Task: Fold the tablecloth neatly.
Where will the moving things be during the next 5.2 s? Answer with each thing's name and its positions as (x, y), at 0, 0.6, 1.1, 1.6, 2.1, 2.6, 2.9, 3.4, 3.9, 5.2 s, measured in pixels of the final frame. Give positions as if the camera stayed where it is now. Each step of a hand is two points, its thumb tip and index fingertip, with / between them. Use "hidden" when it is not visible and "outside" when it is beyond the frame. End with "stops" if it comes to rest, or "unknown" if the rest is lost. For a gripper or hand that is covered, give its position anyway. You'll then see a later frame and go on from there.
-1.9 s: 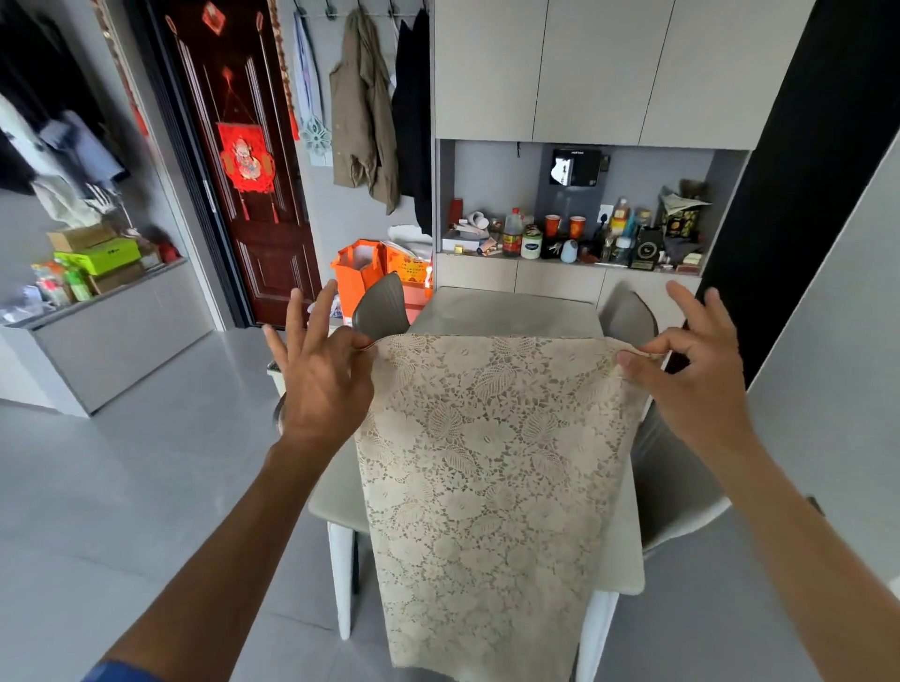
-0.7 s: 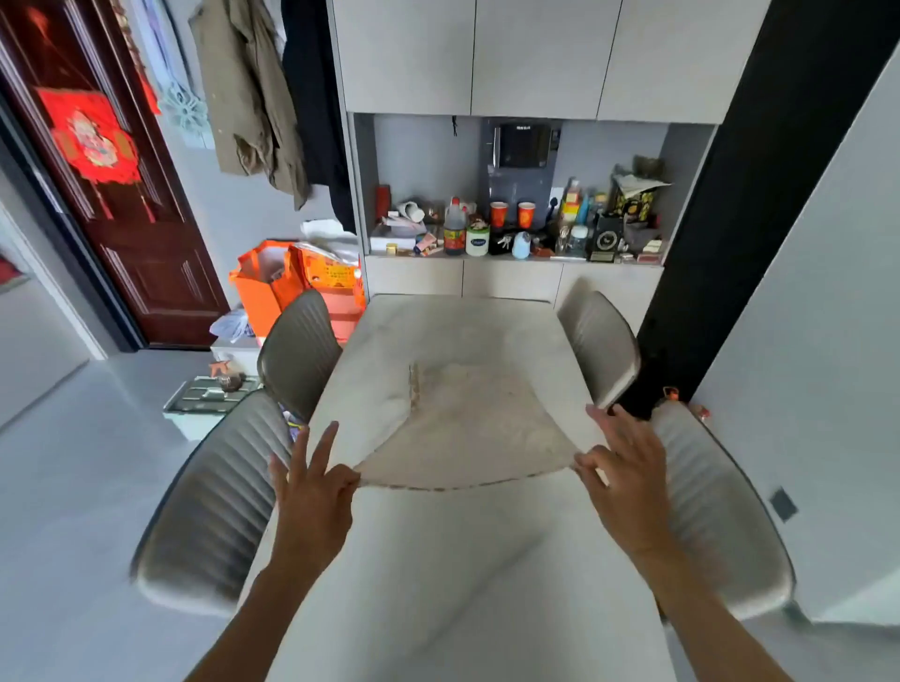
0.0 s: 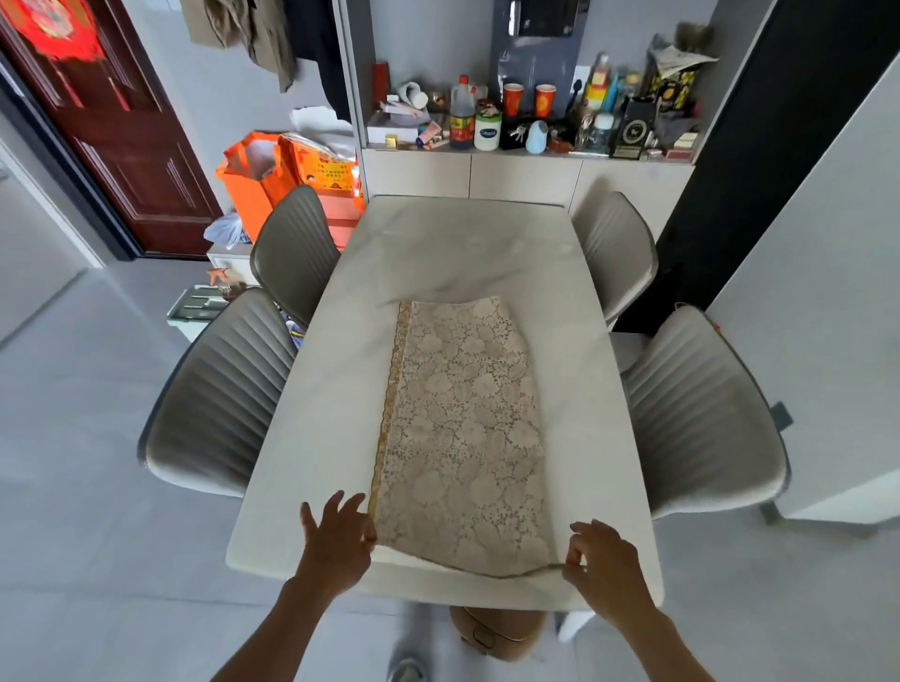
beige lace tablecloth: (461, 429) (460, 418) (460, 418) (460, 418) (460, 418) (454, 406) (458, 418) stops
left hand: (369, 529)/(376, 533) (410, 450)/(405, 420) (511, 459)/(492, 420) (531, 433)/(515, 408) (540, 416)/(518, 393) (534, 419)/(518, 389) (554, 426)/(534, 399) (493, 426)/(468, 405) (412, 550)/(404, 523) (381, 435)/(386, 426)
right hand: (564, 555)/(568, 560) (528, 440)/(533, 419) (610, 443)/(601, 420) (611, 393)/(603, 377) (542, 367)/(539, 368) (511, 324)/(510, 313) (532, 343)/(527, 322) (510, 397)/(501, 381) (501, 514)/(494, 491) (489, 451)/(492, 432)

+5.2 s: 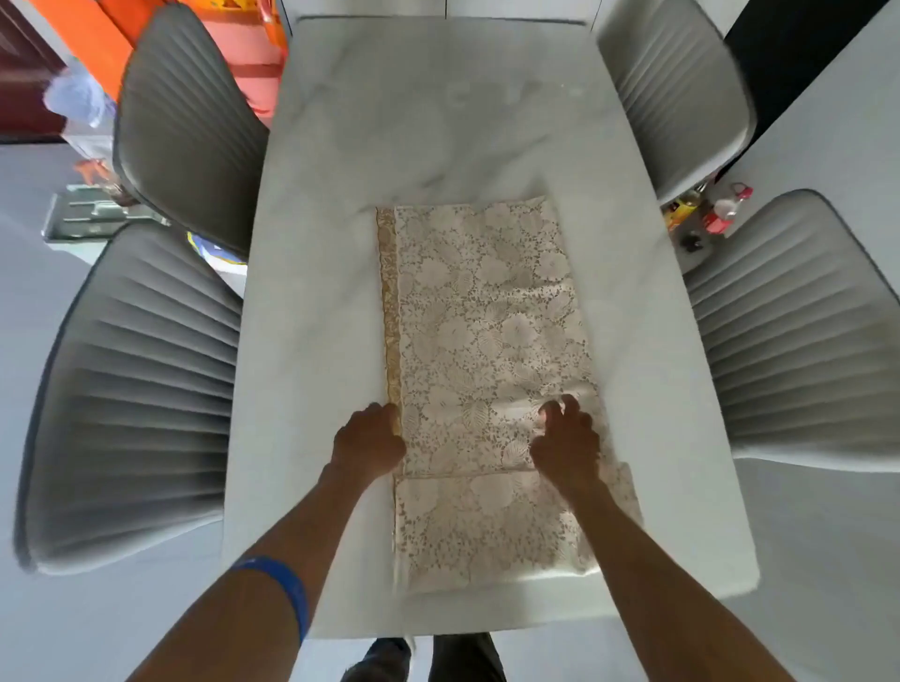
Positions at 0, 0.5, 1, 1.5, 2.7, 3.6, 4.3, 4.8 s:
beige lace tablecloth: (492, 387) (486, 353) (466, 309) (461, 376) (465, 349) (459, 355) (462, 381) (462, 423)
left hand: (397, 436)/(399, 416) (386, 355)/(398, 346) (423, 421)/(414, 390) (417, 559)/(392, 546) (386, 334)/(382, 343) (410, 457)/(406, 418) (381, 569)/(394, 552) (360, 641)/(375, 602)
right hand: (549, 440)/(546, 407) (576, 342)/(576, 326) (496, 381)/(508, 366) (505, 481)/(527, 500) (429, 367)/(427, 332) (445, 420)/(451, 381) (579, 551)/(587, 524) (586, 582)/(583, 561)

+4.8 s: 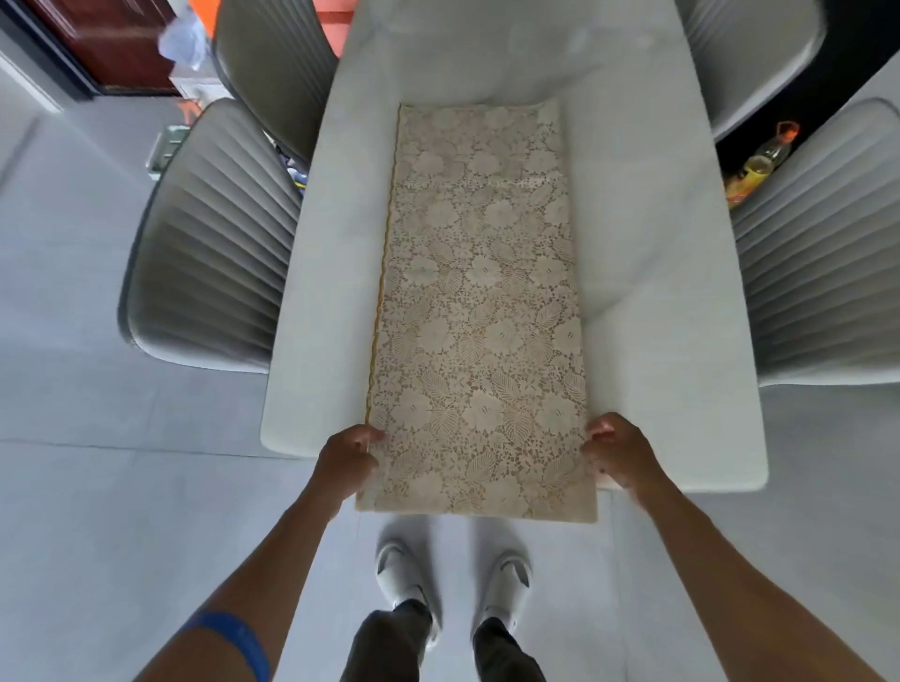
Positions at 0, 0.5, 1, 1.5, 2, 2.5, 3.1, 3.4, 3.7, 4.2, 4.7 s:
beige lace tablecloth: (481, 295) (478, 293) (476, 286) (477, 238) (476, 237) (476, 237) (476, 240) (485, 282) (484, 261) (480, 266) (481, 272)
left hand: (372, 460)/(387, 432) (368, 405)/(387, 374) (376, 378)/(379, 374) (376, 342)/(372, 364) (429, 318)/(420, 294) (442, 320)/(427, 283) (384, 360)/(394, 340) (361, 400)/(383, 397) (377, 324)/(381, 330) (395, 314)/(385, 307) (391, 341)/(390, 349)
right hand: (582, 447)/(581, 429) (576, 416)/(558, 383) (571, 396)/(548, 384) (575, 347)/(579, 365) (526, 308)/(535, 278) (523, 313)/(547, 283) (568, 361)/(570, 352) (602, 398)/(583, 395) (600, 312)/(600, 316) (576, 302)/(577, 290) (573, 333)/(579, 344)

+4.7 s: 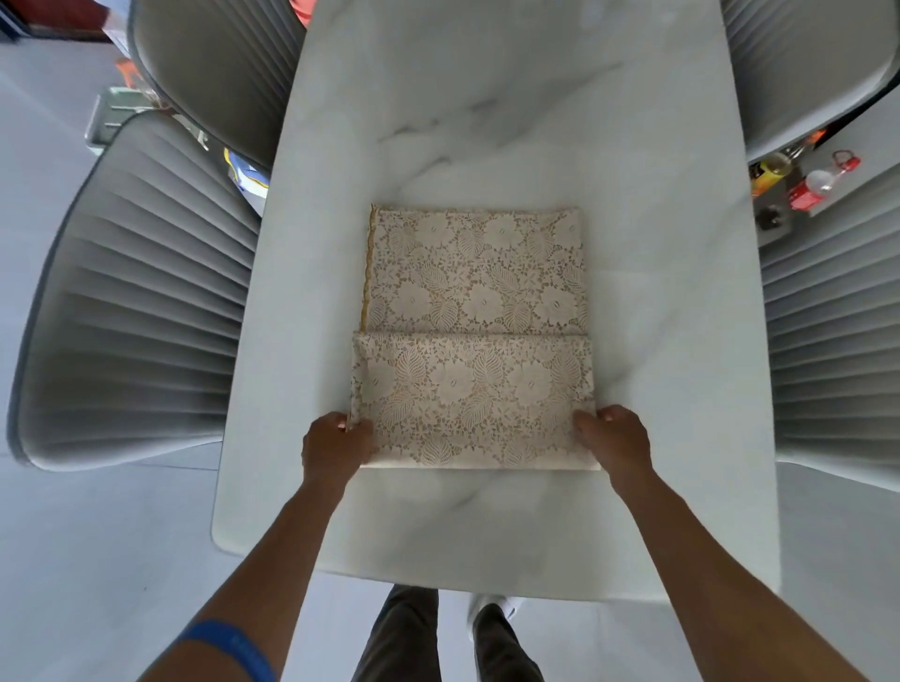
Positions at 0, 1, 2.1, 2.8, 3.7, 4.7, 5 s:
beige lace tablecloth: (475, 337) (494, 397) (486, 332) (579, 337) (518, 385) (521, 379) (519, 375)
left hand: (367, 425)/(366, 431) (370, 479)/(372, 459) (388, 351)/(395, 329) (571, 298)/(554, 270) (463, 457)/(456, 428) (461, 450)/(472, 437) (463, 433)/(486, 391)
right hand: (578, 415)/(584, 427) (625, 486)/(614, 468) (566, 340)/(584, 342) (679, 292)/(711, 276) (567, 478)/(557, 452) (591, 427)/(590, 422) (597, 413)/(550, 387)

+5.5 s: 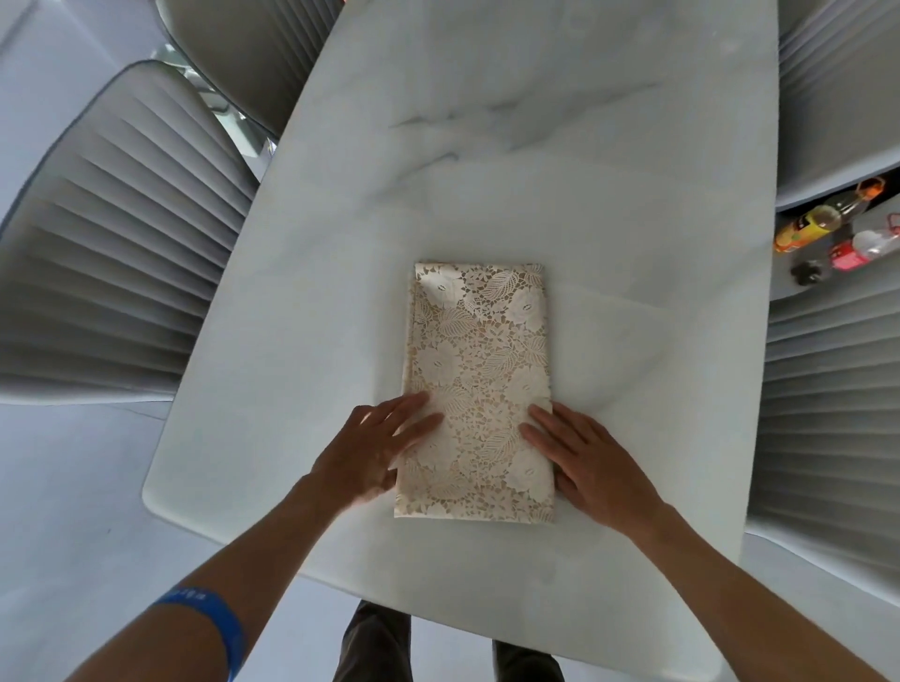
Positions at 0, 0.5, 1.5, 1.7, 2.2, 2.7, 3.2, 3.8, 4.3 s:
beige lace tablecloth: (477, 389) (479, 362) (477, 351) (477, 349) (475, 348) (479, 400) (480, 381) (465, 375) (470, 377)
left hand: (399, 484)/(433, 409) (425, 430)/(427, 429) (404, 372)/(401, 391) (426, 383)/(409, 359) (423, 423)/(445, 366) (422, 411)/(429, 407) (414, 375)/(409, 398) (420, 366)/(405, 360) (447, 380)/(428, 338)
right hand: (544, 467)/(527, 422) (534, 438)/(520, 432) (476, 432)/(489, 383) (469, 451)/(486, 384) (521, 429)/(513, 380) (531, 465)/(524, 417) (537, 374)/(542, 394) (470, 373)/(481, 335) (473, 362)/(487, 333)

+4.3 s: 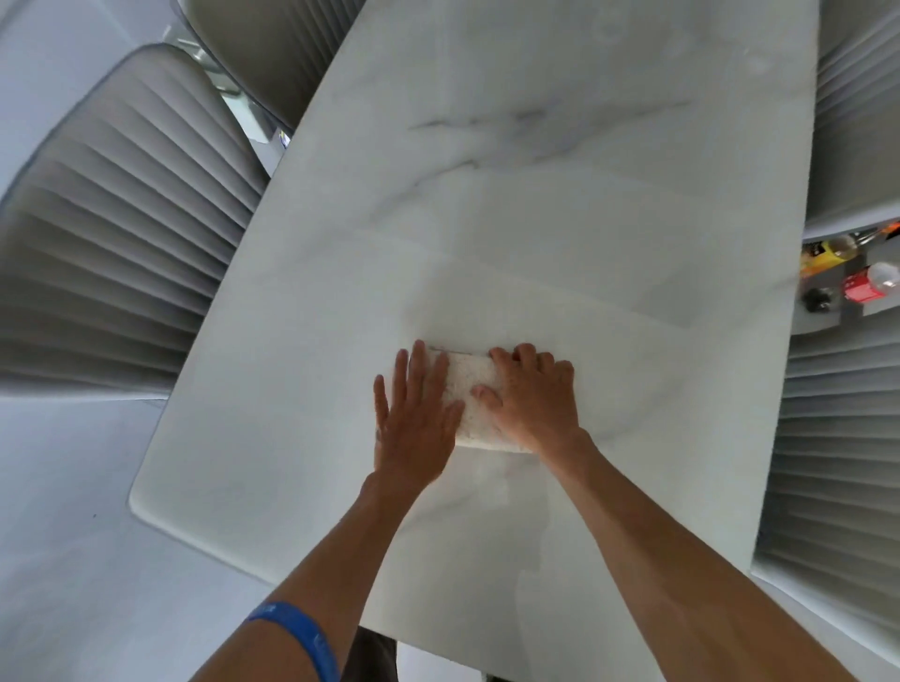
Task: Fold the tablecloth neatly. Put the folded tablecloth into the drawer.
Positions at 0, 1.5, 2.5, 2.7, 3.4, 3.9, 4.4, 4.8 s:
beige lace tablecloth: (478, 399) outside hidden hidden hidden hidden outside outside
left hand: (454, 401)/(437, 356) outside unknown
right hand: (482, 383)/(498, 353) outside unknown

